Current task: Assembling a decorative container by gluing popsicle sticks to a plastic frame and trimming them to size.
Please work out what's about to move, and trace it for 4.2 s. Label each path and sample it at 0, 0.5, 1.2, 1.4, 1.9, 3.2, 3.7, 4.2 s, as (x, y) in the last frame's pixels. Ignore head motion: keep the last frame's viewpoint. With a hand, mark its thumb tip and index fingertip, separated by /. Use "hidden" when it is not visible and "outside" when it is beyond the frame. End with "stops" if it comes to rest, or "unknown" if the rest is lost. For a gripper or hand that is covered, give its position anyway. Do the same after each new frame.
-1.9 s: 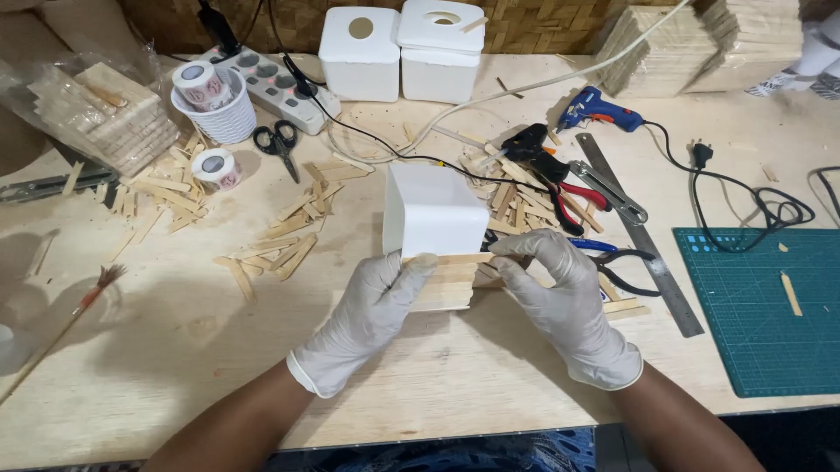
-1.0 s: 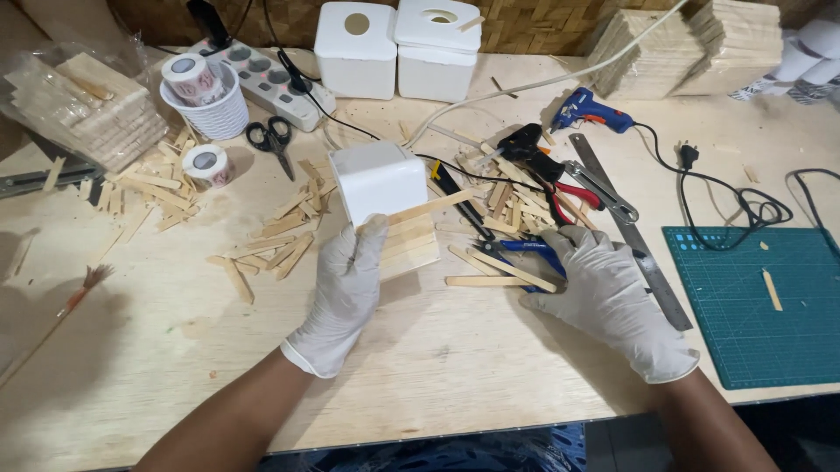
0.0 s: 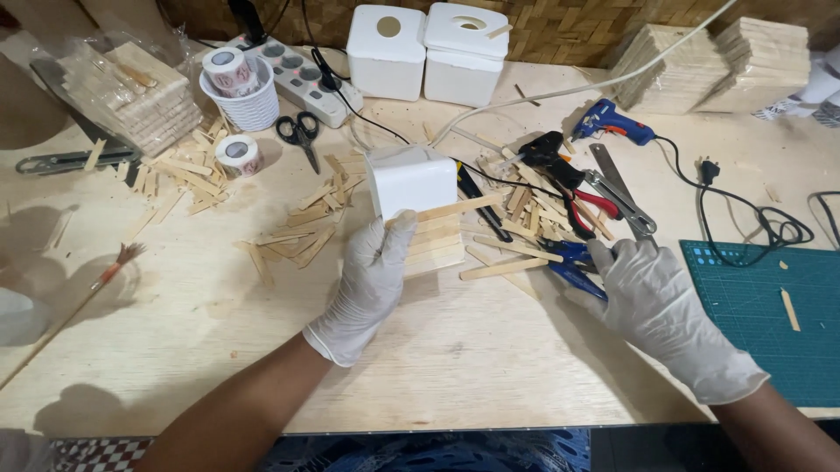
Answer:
white plastic container clad with sticks: (416, 208) (418, 209) (412, 200) (416, 204) (422, 209) (362, 260) (362, 375) (498, 403)
wooden popsicle stick: (446, 210) (454, 205) (454, 216) (457, 222) (464, 230) (421, 279) (399, 414) hidden
blue-handled flush cutters: (567, 249) (618, 246) (488, 251) (489, 253) (494, 260) (473, 294) stops
black hot glue gun: (549, 156) (549, 156) (549, 156) (549, 156) (549, 156) (553, 162) (570, 109) (455, 68)
left hand: (409, 219)/(392, 254) (407, 217)/(427, 211) (414, 236)/(416, 263) (416, 240)/(421, 266) (421, 249)/(422, 272) (363, 322)/(366, 336) (329, 456)/(339, 391) outside/(459, 471)
right hand: (564, 292)/(597, 243) (620, 256)/(619, 229) (496, 263)/(489, 249) (505, 266)/(487, 273) (508, 271)/(496, 278) (557, 187)/(589, 161) (594, 123)/(605, 140) (490, 100)/(483, 92)

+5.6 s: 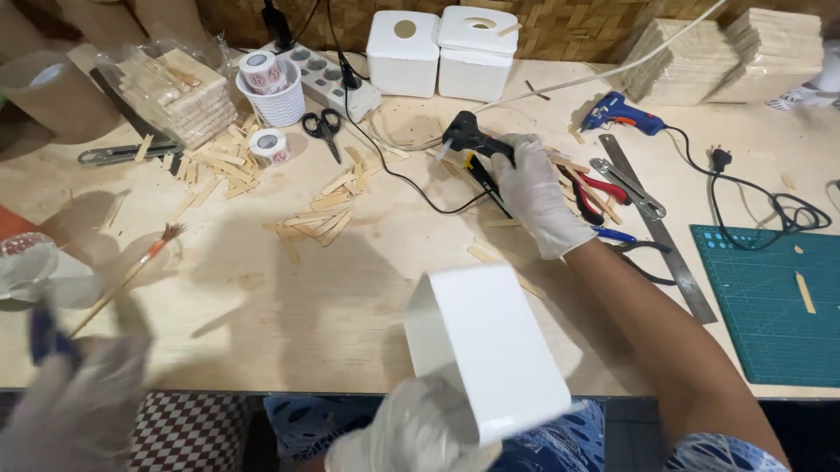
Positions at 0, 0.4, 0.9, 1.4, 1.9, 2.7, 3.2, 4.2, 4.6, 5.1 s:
white plastic container clad with sticks: (486, 351) (443, 229) (451, 222) (454, 226) (453, 227) (430, 216) (422, 217) (411, 219) (405, 217) (403, 211)
wooden popsicle stick: hidden (475, 247) (477, 243) (476, 252) (473, 252) (461, 237) (454, 234) (445, 232) stops
blue-handled flush cutters: (609, 235) (609, 235) (609, 235) (609, 235) (609, 235) (609, 235) (588, 237) (606, 219) (506, 254) (474, 254)
black hot glue gun: (472, 138) (455, 146) stops
left hand: (216, 350)/(222, 299) (443, 239)/(419, 277) (444, 237)/(433, 271) (449, 256)/(441, 278) (460, 260)/(456, 266) (433, 246)/(428, 247) (426, 243)/(407, 272) (417, 242)/(389, 276) (414, 241)/(413, 253) (421, 235)/(417, 236)
right hand: (496, 153)/(497, 141) (467, 169)/(488, 134) (524, 219)/(509, 224) (509, 246)/(508, 245) (509, 244)/(507, 249) (586, 245)/(606, 220) (578, 249)/(600, 225) (595, 235)/(617, 197) (510, 254)/(498, 261) (483, 259)/(478, 273)

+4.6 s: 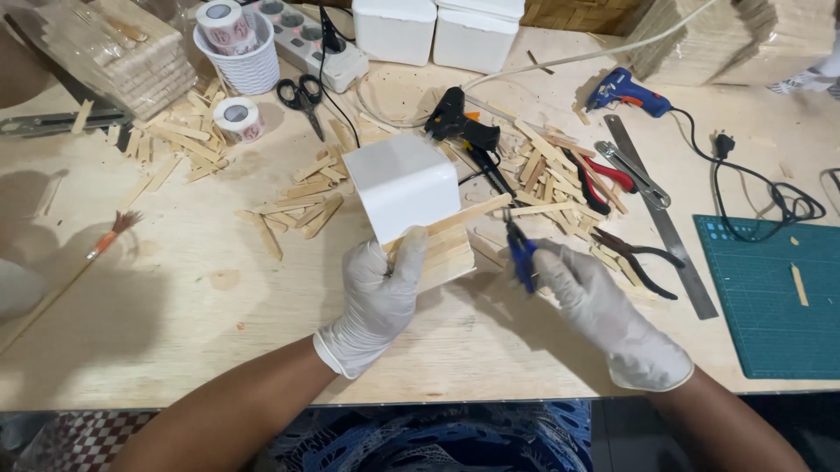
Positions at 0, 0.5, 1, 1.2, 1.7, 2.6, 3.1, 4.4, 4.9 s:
white plastic container clad with sticks: (409, 210) (410, 207) (413, 209) (414, 209) (418, 213) (419, 210) (393, 198) (383, 216) (383, 216)
wooden popsicle stick: (450, 220) (454, 224) (457, 227) (458, 226) (463, 235) (469, 235) (451, 220) (554, 237) (505, 221)
blue-handled flush cutters: (521, 253) (478, 208) (488, 209) (489, 212) (501, 218) (534, 243) (562, 253) (734, 205) (617, 207)
left hand: (420, 238)/(418, 251) (430, 233)/(425, 234) (437, 232)/(431, 227) (436, 234)/(432, 226) (441, 239)/(437, 233) (446, 234)/(440, 236) (416, 240)/(411, 213) (550, 274)/(540, 210) (496, 246)/(500, 264)
right hand: (528, 255)/(509, 259) (499, 261)/(488, 272) (495, 265)/(480, 263) (496, 268)/(483, 265) (496, 270)/(488, 270) (490, 279)/(484, 270) (503, 265)/(516, 259) (575, 208)/(575, 208) (555, 226)/(541, 238)

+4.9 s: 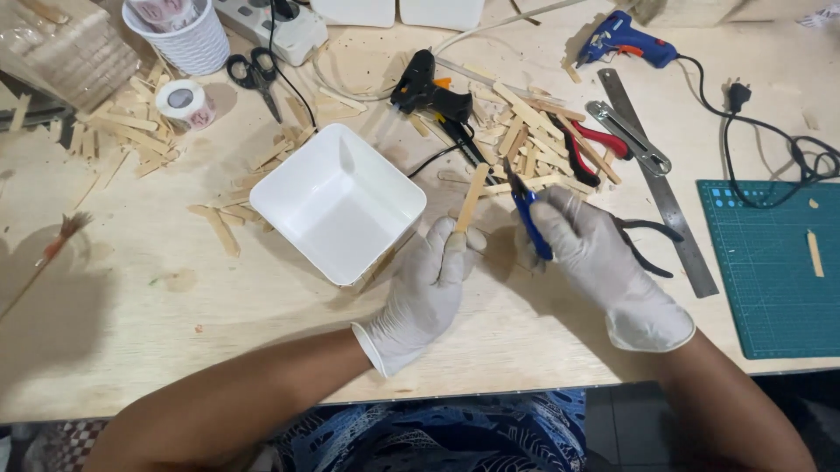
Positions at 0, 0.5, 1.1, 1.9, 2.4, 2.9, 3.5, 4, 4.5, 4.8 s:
wooden popsicle stick: (469, 205) (455, 191) (461, 194) (468, 200) (466, 202) (472, 207) (475, 215) (472, 210) (476, 216) (477, 226)
blue-handled flush cutters: (528, 214) (490, 230) (500, 235) (494, 237) (494, 238) (498, 244) (510, 256) (498, 239) (505, 246) (508, 252)
left hand: (459, 233)/(465, 252) (446, 224)/(456, 245) (450, 224)/(465, 241) (454, 236)/(472, 245) (456, 238)/(471, 251) (461, 240)/(476, 248) (462, 250)/(476, 260) (458, 241)/(468, 260) (464, 251)/(472, 272) (468, 260)/(477, 278)
right hand: (523, 208)/(512, 220) (500, 238)/(491, 232) (522, 239)/(519, 264) (507, 242)/(493, 246) (499, 243)/(485, 242) (501, 248)/(493, 248) (502, 259)/(502, 264) (496, 251)/(478, 229) (496, 256)/(508, 260) (498, 258)/(513, 261)

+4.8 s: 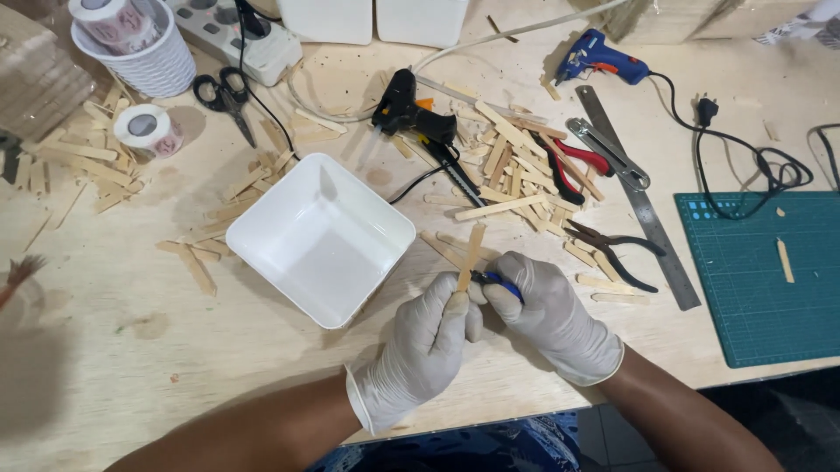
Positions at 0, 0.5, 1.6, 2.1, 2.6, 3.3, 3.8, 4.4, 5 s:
wooden popsicle stick: (469, 262) (445, 238) (509, 254) (461, 229) (458, 229) (464, 233) stops
blue-handled flush cutters: (499, 282) (490, 275) (521, 234) (498, 261) (495, 270) (497, 273) (499, 273) (494, 272) (501, 275)
left hand: (462, 299)/(471, 316) (438, 271)/(462, 285) (477, 268)/(493, 282) (450, 258)/(458, 258) (450, 258)/(452, 261) (451, 264)/(458, 261) stops
right hand: (490, 290)/(503, 290) (492, 275)/(512, 268) (519, 235)/(508, 239) (509, 277)/(492, 260) (506, 289)/(498, 266) (499, 279)/(489, 271) (499, 277)/(488, 270) (499, 273)/(483, 276) (502, 279)/(493, 280)

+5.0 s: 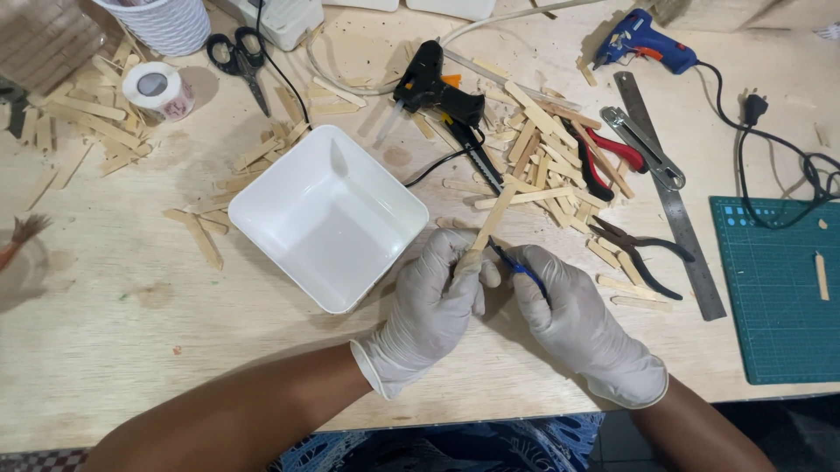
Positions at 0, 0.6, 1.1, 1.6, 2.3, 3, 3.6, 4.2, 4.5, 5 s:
right hand: (521, 272)/(510, 271) (512, 280)/(518, 275) (503, 280)/(522, 263) (505, 281)/(516, 256) (509, 278)/(494, 262) (507, 275)/(497, 257) (506, 278)/(485, 285) (506, 280)/(493, 268) stops

